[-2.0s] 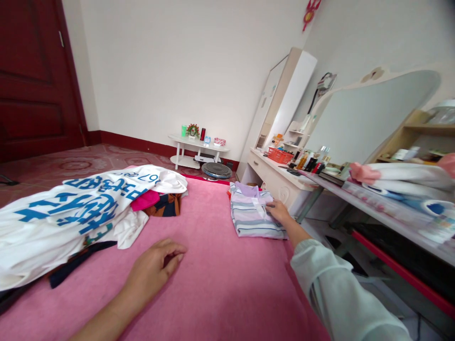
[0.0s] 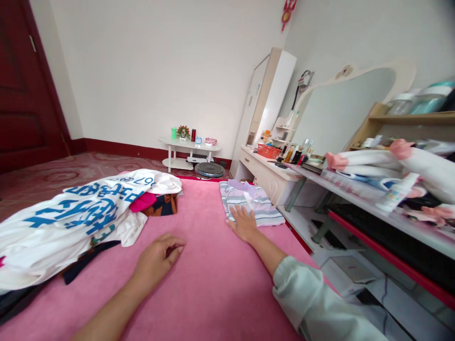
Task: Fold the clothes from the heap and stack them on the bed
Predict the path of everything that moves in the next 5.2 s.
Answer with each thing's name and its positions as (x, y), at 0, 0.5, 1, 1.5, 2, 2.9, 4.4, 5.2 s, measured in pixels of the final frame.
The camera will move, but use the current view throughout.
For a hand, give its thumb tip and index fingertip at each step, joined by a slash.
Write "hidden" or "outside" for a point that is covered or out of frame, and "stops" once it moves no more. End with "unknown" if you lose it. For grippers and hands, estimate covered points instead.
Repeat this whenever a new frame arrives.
white T-shirt with blue print: (85, 214) (85, 214) (85, 214) (85, 214) (85, 214) (85, 214) (139, 280) (185, 255)
left hand: (180, 248)/(185, 246) (180, 246)/(185, 247) (177, 251)/(184, 247) (177, 247)/(182, 244) (176, 247)/(182, 244) (92, 220)/(84, 203) (212, 290)/(219, 285) (163, 265)/(164, 259)
right hand: (229, 212)/(233, 203) (246, 216)/(255, 208) (198, 269)/(201, 246) (199, 267)/(200, 247) (200, 266)/(201, 247) (200, 267)/(201, 247) (212, 251)/(213, 237) (180, 307)/(176, 288)

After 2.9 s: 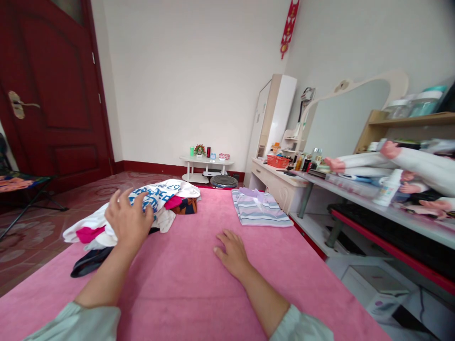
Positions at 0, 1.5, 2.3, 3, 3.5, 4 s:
white T-shirt with blue print: (146, 202) (176, 247) (205, 237) (214, 201) (208, 231) (211, 239)
left hand: (151, 205)/(147, 194) (225, 257)/(230, 256) (190, 242)/(191, 239) unknown
right hand: (216, 249)/(217, 236) (225, 235)/(226, 227) (203, 266)/(200, 253) (289, 201)/(292, 206) (272, 206)/(277, 206) (269, 219)/(272, 209)

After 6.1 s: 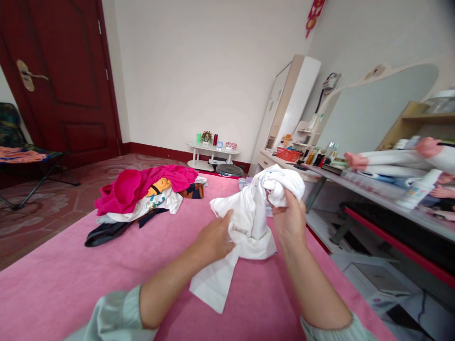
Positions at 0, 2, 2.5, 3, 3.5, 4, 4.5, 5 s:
white T-shirt with blue print: (249, 218) (224, 233) (223, 225) (237, 239) (227, 226) (215, 220) (217, 229) (219, 231)
left hand: (233, 244)/(233, 212) (183, 190)/(180, 187) (175, 177)/(163, 159) (219, 251)/(227, 240) (184, 221)/(191, 221) (195, 207)/(194, 207) (183, 207)/(171, 200) (197, 213)/(207, 209)
right hand: (284, 187)/(286, 177) (293, 191)/(294, 193) (274, 193)/(279, 186) unknown

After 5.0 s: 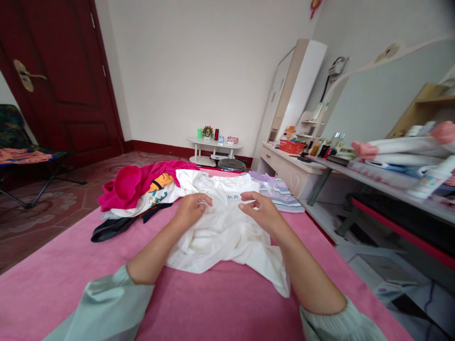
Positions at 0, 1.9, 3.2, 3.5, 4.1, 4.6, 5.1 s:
white T-shirt with blue print: (222, 225) (247, 229) (240, 226) (239, 227) (222, 224) (231, 224) (232, 219)
left hand: (199, 208)/(209, 204) (212, 210)/(217, 203) (212, 183)/(207, 179) (221, 194)/(222, 188) (187, 160)/(185, 161) (197, 155)/(197, 156) (184, 158)/(184, 159)
right hand: (240, 206)/(240, 198) (286, 204)/(288, 197) (265, 190)/(255, 182) (279, 184)/(270, 175) (242, 211)/(249, 196) (263, 197)/(264, 195) (268, 199)/(271, 201)

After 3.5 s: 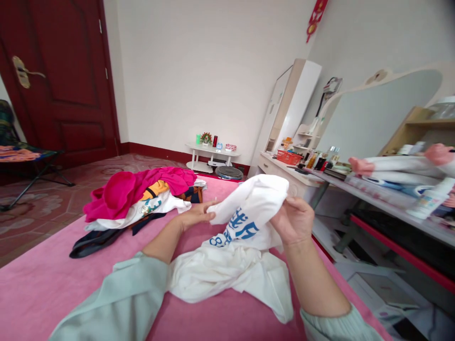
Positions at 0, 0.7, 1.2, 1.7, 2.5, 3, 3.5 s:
white T-shirt with blue print: (238, 244) (219, 239) (229, 240) (230, 234) (235, 209) (228, 222) (248, 216)
left hand: (219, 206)/(220, 199) (185, 169)/(183, 170) (196, 166)/(196, 165) (183, 167)/(183, 168) (200, 174)/(189, 155) (211, 233)/(205, 230) (224, 224)/(223, 224)
right hand: (282, 201)/(273, 191) (240, 225)/(248, 208) (262, 211)/(263, 208) (267, 212)/(271, 214) (267, 201)/(281, 188) (230, 236)/(228, 217) (283, 192)/(286, 192)

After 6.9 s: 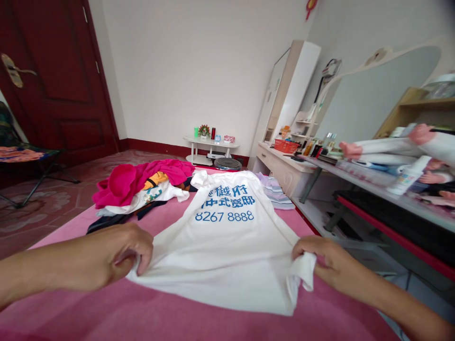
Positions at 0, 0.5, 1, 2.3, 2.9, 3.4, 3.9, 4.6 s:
white T-shirt with blue print: (226, 242) (226, 240) (221, 230) (220, 228) (216, 225) (217, 226) (221, 226) (221, 228)
right hand: (310, 264)/(296, 265) (273, 255)/(267, 249) (217, 231)/(211, 221) (258, 187)/(262, 189) (227, 192)/(225, 192) (227, 190)/(223, 189) (284, 193)/(284, 193) (250, 200)/(252, 197)

